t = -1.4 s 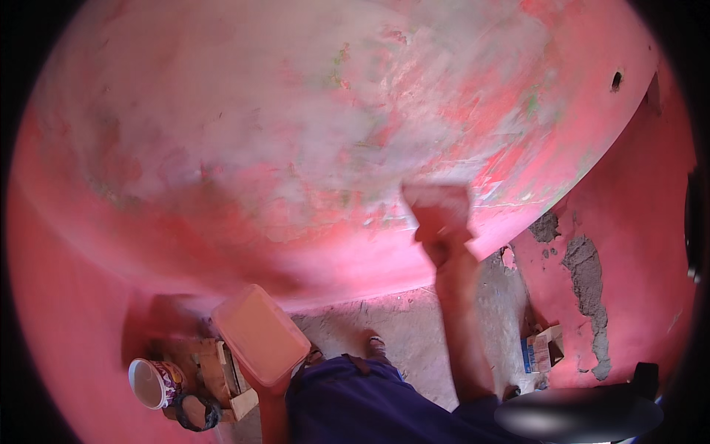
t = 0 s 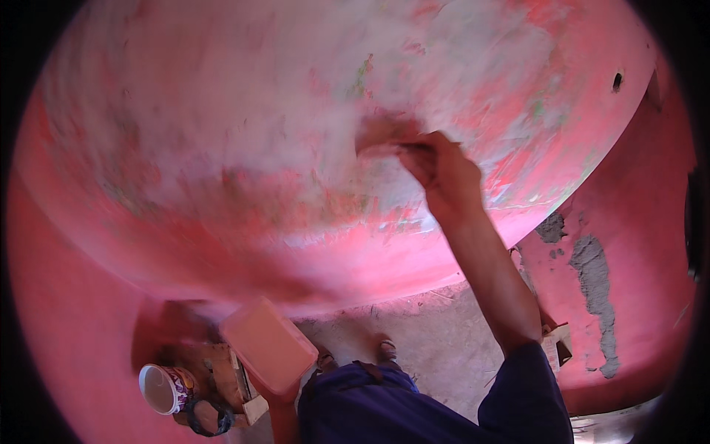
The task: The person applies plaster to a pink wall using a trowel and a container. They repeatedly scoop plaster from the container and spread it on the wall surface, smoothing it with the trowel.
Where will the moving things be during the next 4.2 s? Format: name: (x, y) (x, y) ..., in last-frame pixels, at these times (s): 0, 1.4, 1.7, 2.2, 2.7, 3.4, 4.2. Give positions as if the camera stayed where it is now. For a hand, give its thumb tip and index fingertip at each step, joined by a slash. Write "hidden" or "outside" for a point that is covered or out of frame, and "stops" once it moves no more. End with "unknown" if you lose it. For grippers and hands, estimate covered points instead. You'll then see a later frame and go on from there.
rectangular plastic plaster container: (268, 344) (269, 354) (267, 351) (282, 352) (299, 350) (329, 345) (335, 343)
flat plaster trowel: (394, 145) (381, 217) (373, 282) (367, 291) (382, 316) (340, 343) (333, 346)
left hand: (247, 361)/(255, 339) (248, 368)/(260, 346) (247, 367)/(259, 347) (264, 369)/(271, 348) unknown
right hand: (425, 143)/(413, 140) (394, 216)/(389, 217) (381, 280)/(375, 282) (384, 302)/(375, 298) (413, 327)/(398, 322) (362, 340)/(358, 329) (351, 343)/(347, 336)

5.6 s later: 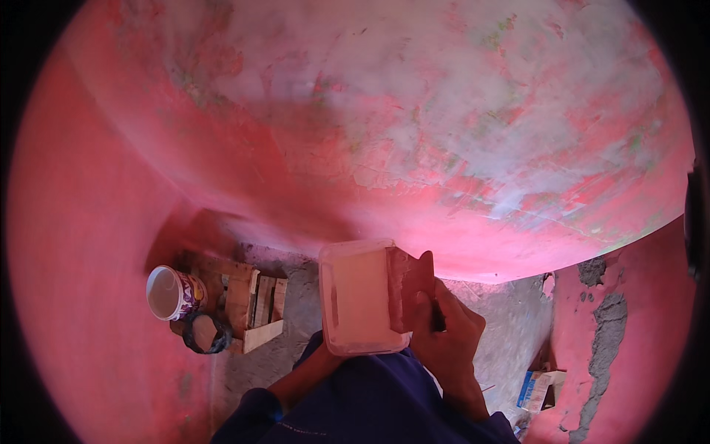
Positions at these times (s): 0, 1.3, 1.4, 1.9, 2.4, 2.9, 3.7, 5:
rectangular plastic plaster container: (363, 297) (371, 297) (371, 297) (373, 296) (373, 297) (380, 297) stops
flat plaster trowel: (410, 290) (388, 288) (386, 288) (412, 285) (423, 284) (407, 288) (405, 293) (388, 299)
left hand: (380, 319)/(384, 300) (338, 285)/(374, 276) (339, 285)/(375, 275) (347, 293)/(379, 283) (342, 288)/(378, 280) (344, 282)/(384, 274) (351, 292)/(383, 285) (349, 285)/(385, 280)
right hand: (425, 296)/(431, 280) (398, 296)/(399, 285) (399, 296)/(400, 284) (425, 287)/(427, 274) (438, 285)/(439, 272) (414, 287)/(415, 282) (425, 290)/(424, 281) (407, 298)/(406, 288)

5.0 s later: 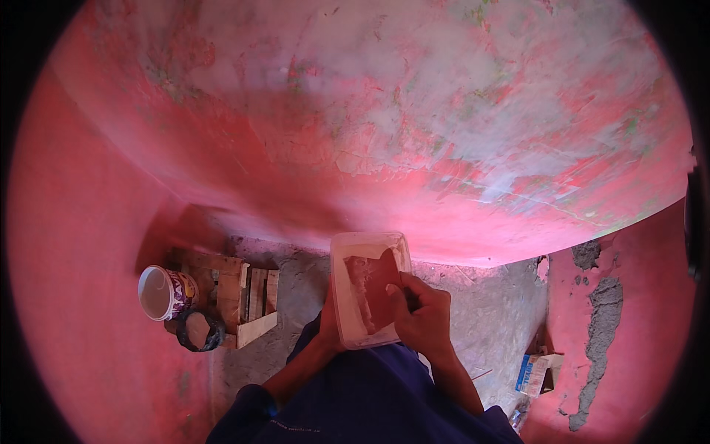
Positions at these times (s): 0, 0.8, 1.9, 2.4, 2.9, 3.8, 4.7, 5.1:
rectangular plastic plaster container: (371, 290) (368, 286) (367, 289) (365, 287) (363, 285) (349, 279) (325, 277) (314, 278)
flat plaster trowel: (374, 290) (404, 274) (427, 273) (432, 273) (436, 272) (463, 257) (454, 181) (516, 176)
right hand: (394, 288)/(392, 278) (425, 271)/(424, 260) (450, 272)/(452, 265) (455, 272)/(458, 265) (462, 277)/(464, 271) (491, 270)/(484, 266) (475, 189)/(475, 185) (529, 193)/(527, 187)

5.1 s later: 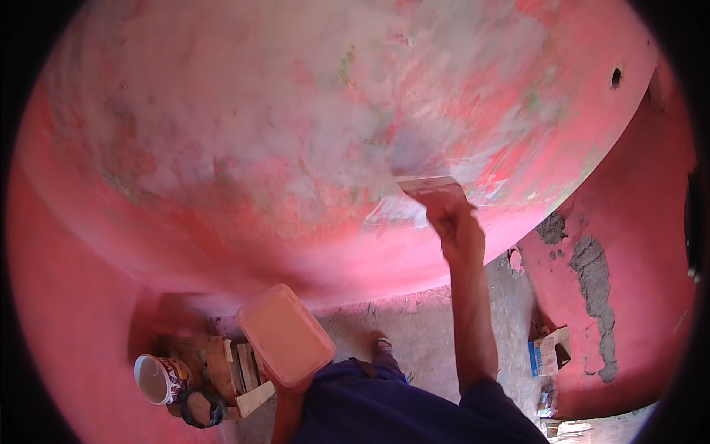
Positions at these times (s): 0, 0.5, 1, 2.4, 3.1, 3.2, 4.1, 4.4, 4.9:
rectangular plastic plaster container: (286, 335) (287, 340) (280, 339) (272, 343) (273, 338) (272, 340) (274, 336) (268, 341) (275, 332)
flat plaster trowel: (436, 195) (375, 200) (418, 237) (420, 165) (425, 191) (426, 180) (402, 235) (416, 190) (450, 234)
left hand: (267, 355)/(283, 334) (311, 364)/(282, 336) (295, 359)/(272, 335) (269, 364)/(260, 338) (266, 361)/(259, 335) (267, 361)/(257, 337) (283, 363)/(261, 337) (284, 364)/(256, 339) (251, 351)/(264, 328)
right hand: (453, 206)/(450, 201) (398, 190)/(394, 188) (425, 255)/(425, 247) (439, 156)/(434, 155) (439, 181)/(438, 178) (441, 173)/(440, 170) (409, 238)/(410, 237) (431, 179)/(428, 177) (457, 249)/(458, 243)

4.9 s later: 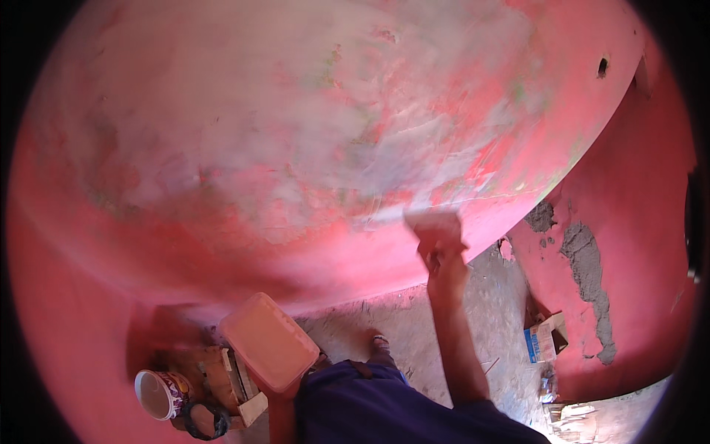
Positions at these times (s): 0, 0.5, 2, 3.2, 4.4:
rectangular plastic plaster container: (270, 342) (260, 349) (250, 349) (264, 348) (249, 346)
flat plaster trowel: (435, 231) (469, 135) (370, 228) (365, 278) (358, 288)
left hand: (248, 363)/(259, 339) (286, 375)/(252, 351) (237, 375)/(245, 351) (286, 371)/(253, 346) (275, 369)/(245, 349)
right hand: (443, 245)/(444, 239) (474, 175)/(478, 159) (370, 248)/(369, 242) (387, 296)/(382, 288) (360, 289)/(358, 289)

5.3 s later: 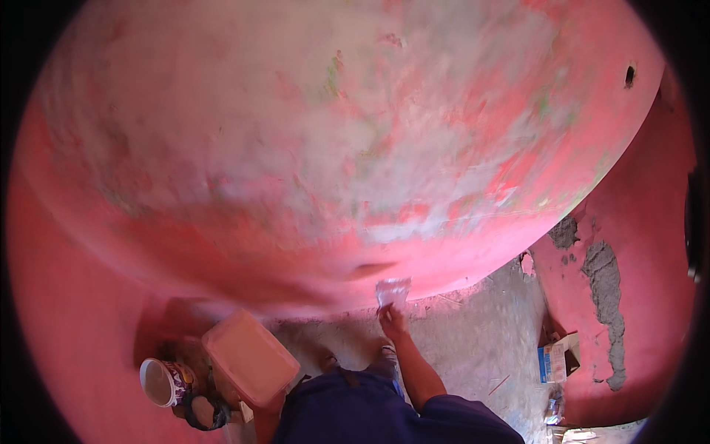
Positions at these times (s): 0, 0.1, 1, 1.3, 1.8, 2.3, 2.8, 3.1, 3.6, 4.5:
rectangular plastic plaster container: (251, 357) (252, 359) (289, 354) (299, 357) (290, 347) (258, 339) hidden hidden hidden hidden
flat plaster trowel: (393, 294) (406, 275) (431, 247) (418, 294) (387, 244) (370, 265) (351, 293) (342, 245) (349, 270) (341, 283)
left hand: (250, 379)/(255, 361) (244, 381)/(256, 363) (288, 379)/(296, 355) (292, 381)/(306, 357) (299, 371)/(292, 349) (263, 361)/(256, 342) unknown
right hand: (386, 308)/(387, 304) (405, 285)/(401, 282) (434, 253)/(431, 253) (422, 302)/(418, 302) (392, 258)/(387, 254) (374, 282)/(372, 277) (353, 301)/(354, 300) (344, 261)/(345, 260) (346, 277)/(345, 276) (357, 308)/(353, 292)

